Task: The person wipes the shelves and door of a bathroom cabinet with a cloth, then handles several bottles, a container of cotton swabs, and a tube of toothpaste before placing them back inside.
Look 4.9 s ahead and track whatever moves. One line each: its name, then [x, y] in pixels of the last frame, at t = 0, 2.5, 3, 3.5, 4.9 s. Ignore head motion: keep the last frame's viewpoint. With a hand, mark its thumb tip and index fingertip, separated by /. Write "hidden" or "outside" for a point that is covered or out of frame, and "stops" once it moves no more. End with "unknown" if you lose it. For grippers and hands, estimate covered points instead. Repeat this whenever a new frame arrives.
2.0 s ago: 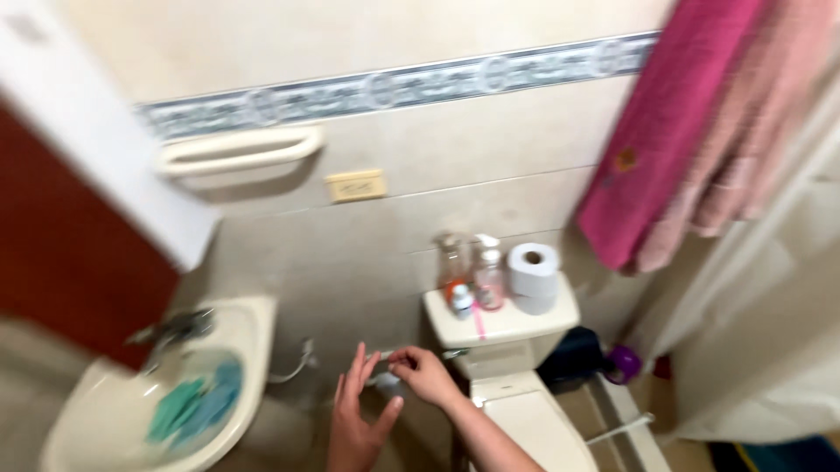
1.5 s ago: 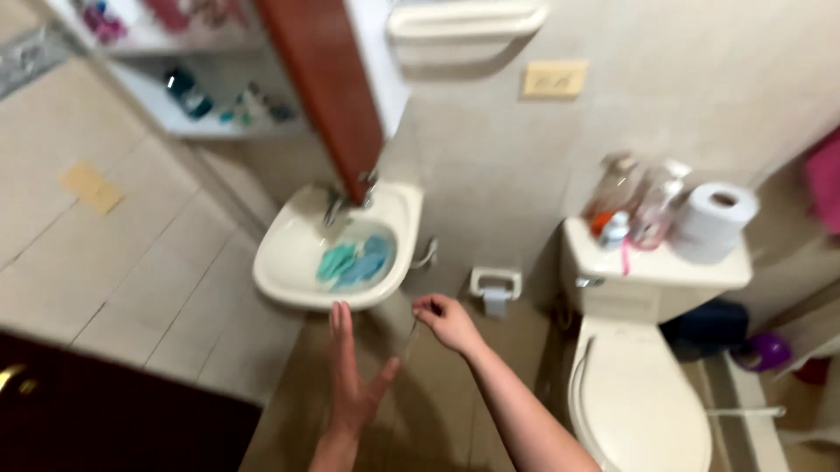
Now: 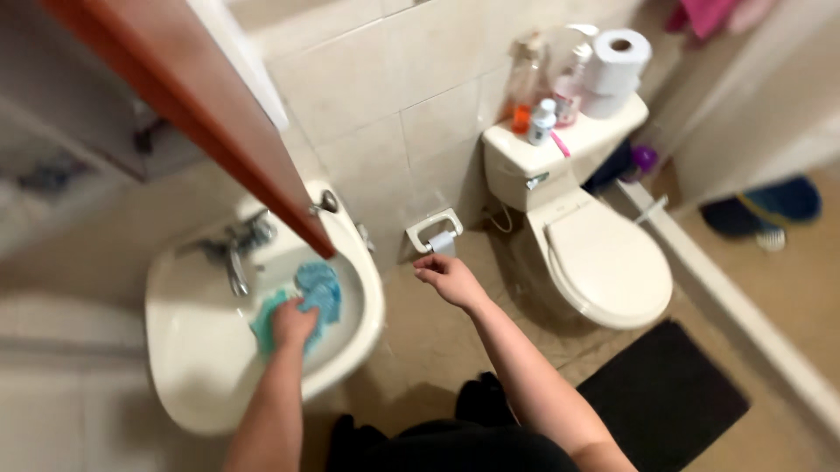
green patterned cloth: [272, 323] hidden outside outside [46, 247]
left hand: [319, 305]/[305, 298] [347, 179]/[358, 190] [253, 177]/[281, 163] [194, 177]/[216, 142] outside

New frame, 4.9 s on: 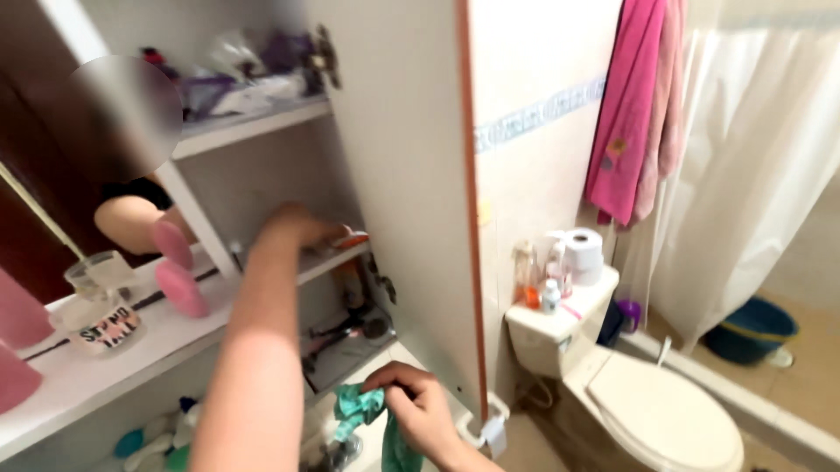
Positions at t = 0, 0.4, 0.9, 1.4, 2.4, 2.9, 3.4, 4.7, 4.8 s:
green patterned cloth: [371, 417] [362, 421] [354, 404] [376, 387] [168, 354] [161, 332] [177, 340] [138, 320] [138, 320]
white and red sachet: [344, 239] [316, 203] [301, 189] [310, 197] stops
left hand: [350, 233]/[324, 238] [299, 197]/[294, 167] [264, 187]/[255, 185] [326, 265]/[309, 246] [93, 311]/[131, 329] [152, 274]/[136, 274] [139, 282]/[117, 300] [255, 205]/[272, 189] [256, 205]/[275, 190]
right hand: [391, 390]/[367, 389] [384, 399]/[360, 399] [376, 381]/[353, 386] [390, 361]/[369, 354] [357, 390]/[344, 394] [357, 377]/[347, 378] [350, 379]/[340, 376] [340, 293]/[324, 280] [336, 297]/[321, 285]

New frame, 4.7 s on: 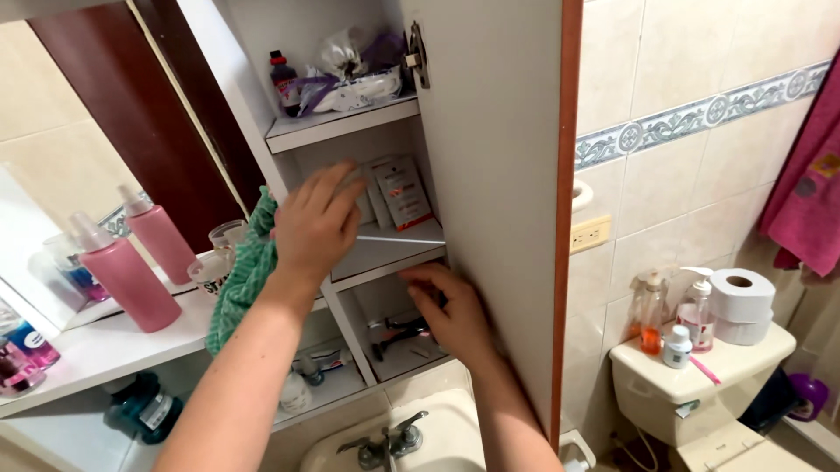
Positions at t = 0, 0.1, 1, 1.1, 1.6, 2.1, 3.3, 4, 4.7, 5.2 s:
black-handled razor: [396, 330] [396, 330] [390, 335] [389, 328] [384, 239] [374, 234] [362, 242] stops
small pink razor: [399, 337] [399, 337] [399, 337] [399, 337] [399, 337] [399, 337] [386, 305] hidden hidden hidden
razor with blue cartridge: hidden hidden hidden hidden [374, 324] [374, 324] [374, 324] [374, 324] [400, 320] [369, 318]
left hand: [347, 194]/[363, 181] [348, 194]/[365, 182] [335, 195]/[332, 141] [315, 197]/[328, 149] [323, 210]/[304, 148] [359, 226]/[336, 148] [304, 187]/[306, 141] [297, 193]/[309, 146] [306, 190]/[321, 154] [302, 194]/[318, 155]
right hand: [411, 289]/[399, 273] [408, 292]/[397, 277] [406, 338]/[402, 328] [397, 330]/[399, 319] [400, 251]/[400, 235] [386, 234]/[380, 219] [410, 314]/[401, 304] [346, 255]/[347, 252] [421, 336]/[413, 314] [394, 316]/[382, 310]

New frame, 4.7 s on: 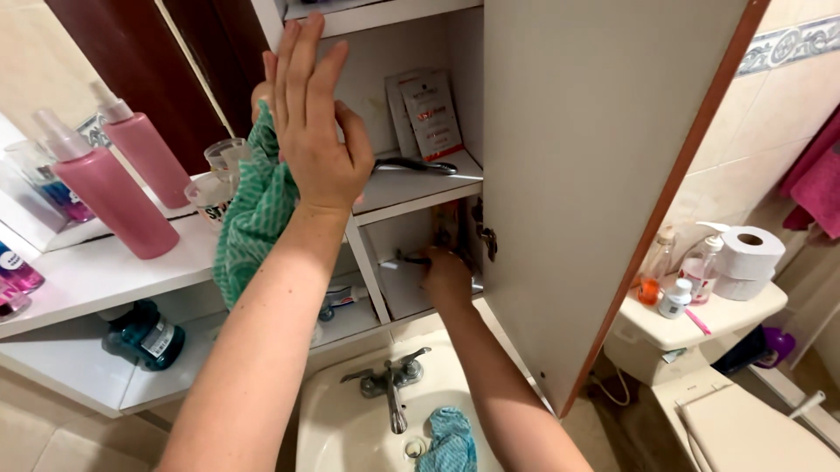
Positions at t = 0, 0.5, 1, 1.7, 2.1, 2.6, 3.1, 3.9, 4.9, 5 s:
razor with blue cartridge: [412, 258] [390, 255] [428, 259] [384, 126] [389, 131] [407, 162] stops
small metal tweezers: [426, 290] [426, 290] [426, 290] [426, 290] [426, 290] [426, 290] hidden hidden [387, 180] [384, 183]
left hand: [325, 97]/[348, 46] [320, 101]/[344, 48] [319, 101]/[343, 51] [322, 100]/[348, 52] [324, 101]/[349, 54] [323, 98]/[348, 57] [331, 100]/[345, 57] [324, 99]/[351, 62] stops
right hand: [430, 276]/[422, 254] [411, 254]/[399, 247] [442, 257]/[427, 242] [398, 142]/[407, 146] [401, 145]/[399, 146] [442, 225]/[437, 218] [426, 286]/[424, 283] [420, 282]/[415, 281] [399, 195]/[383, 179] [394, 191]/[381, 166]

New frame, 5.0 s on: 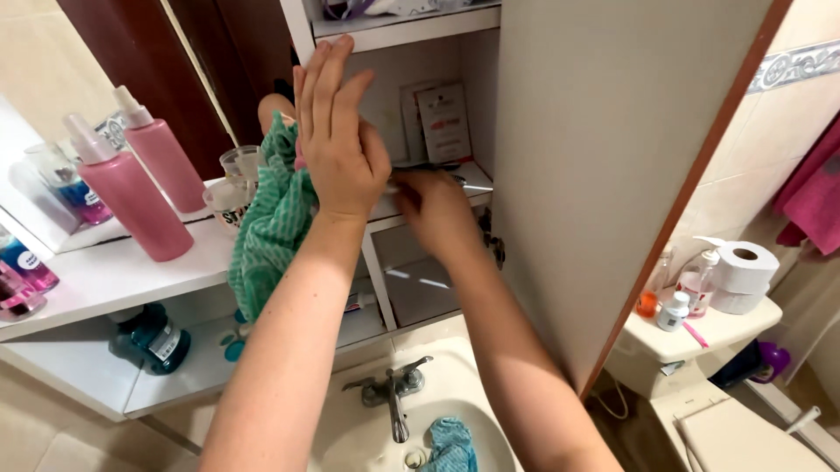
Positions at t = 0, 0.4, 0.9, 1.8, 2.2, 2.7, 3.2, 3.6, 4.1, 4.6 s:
small round tin: [462, 274] [462, 274] [469, 279] [452, 177] stops
small white bottle with green label: hidden hidden hidden hidden hidden [314, 333] [320, 342] [409, 355] [445, 350] [450, 352]
left hand: [348, 119]/[375, 80] [345, 112]/[372, 76] [347, 116]/[371, 77] [349, 116]/[375, 82] [343, 122]/[339, 70] [293, 323]/[267, 311] [335, 340]/[301, 325] [408, 371]/[398, 344] [432, 368]/[450, 351] [429, 363]/[466, 357]
right hand: [403, 199]/[391, 175] [420, 312]/[409, 294] [446, 299]/[431, 281] [437, 200]/[431, 175] [432, 291]/[421, 282] [428, 321]/[419, 313] [405, 347]/[396, 338] [427, 331]/[414, 324] [446, 331]/[443, 317] [461, 325]/[434, 332]

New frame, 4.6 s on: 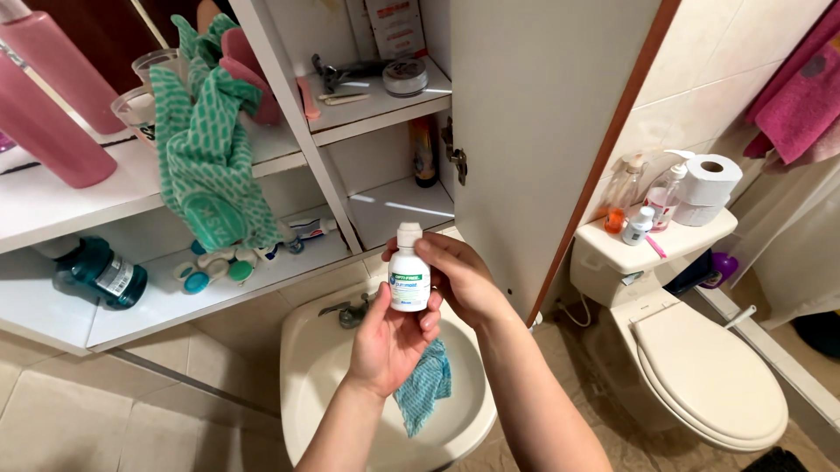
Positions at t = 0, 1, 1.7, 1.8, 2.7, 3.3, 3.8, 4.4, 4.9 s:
left hand: [388, 282]/[426, 275] [407, 293]/[394, 267] [404, 290]/[397, 266] [392, 287]/[412, 268] [385, 287]/[421, 276] [381, 290]/[416, 278] [383, 300]/[414, 282] [387, 305]/[414, 280] [389, 307]/[406, 276]
right hand: [417, 241]/[391, 251] [424, 247]/[391, 241] [423, 261]/[400, 233] [426, 257]/[398, 234] [419, 263]/[389, 237] [413, 265]/[383, 240] [411, 266]/[381, 241] [412, 264]/[380, 241] [416, 261]/[383, 251]

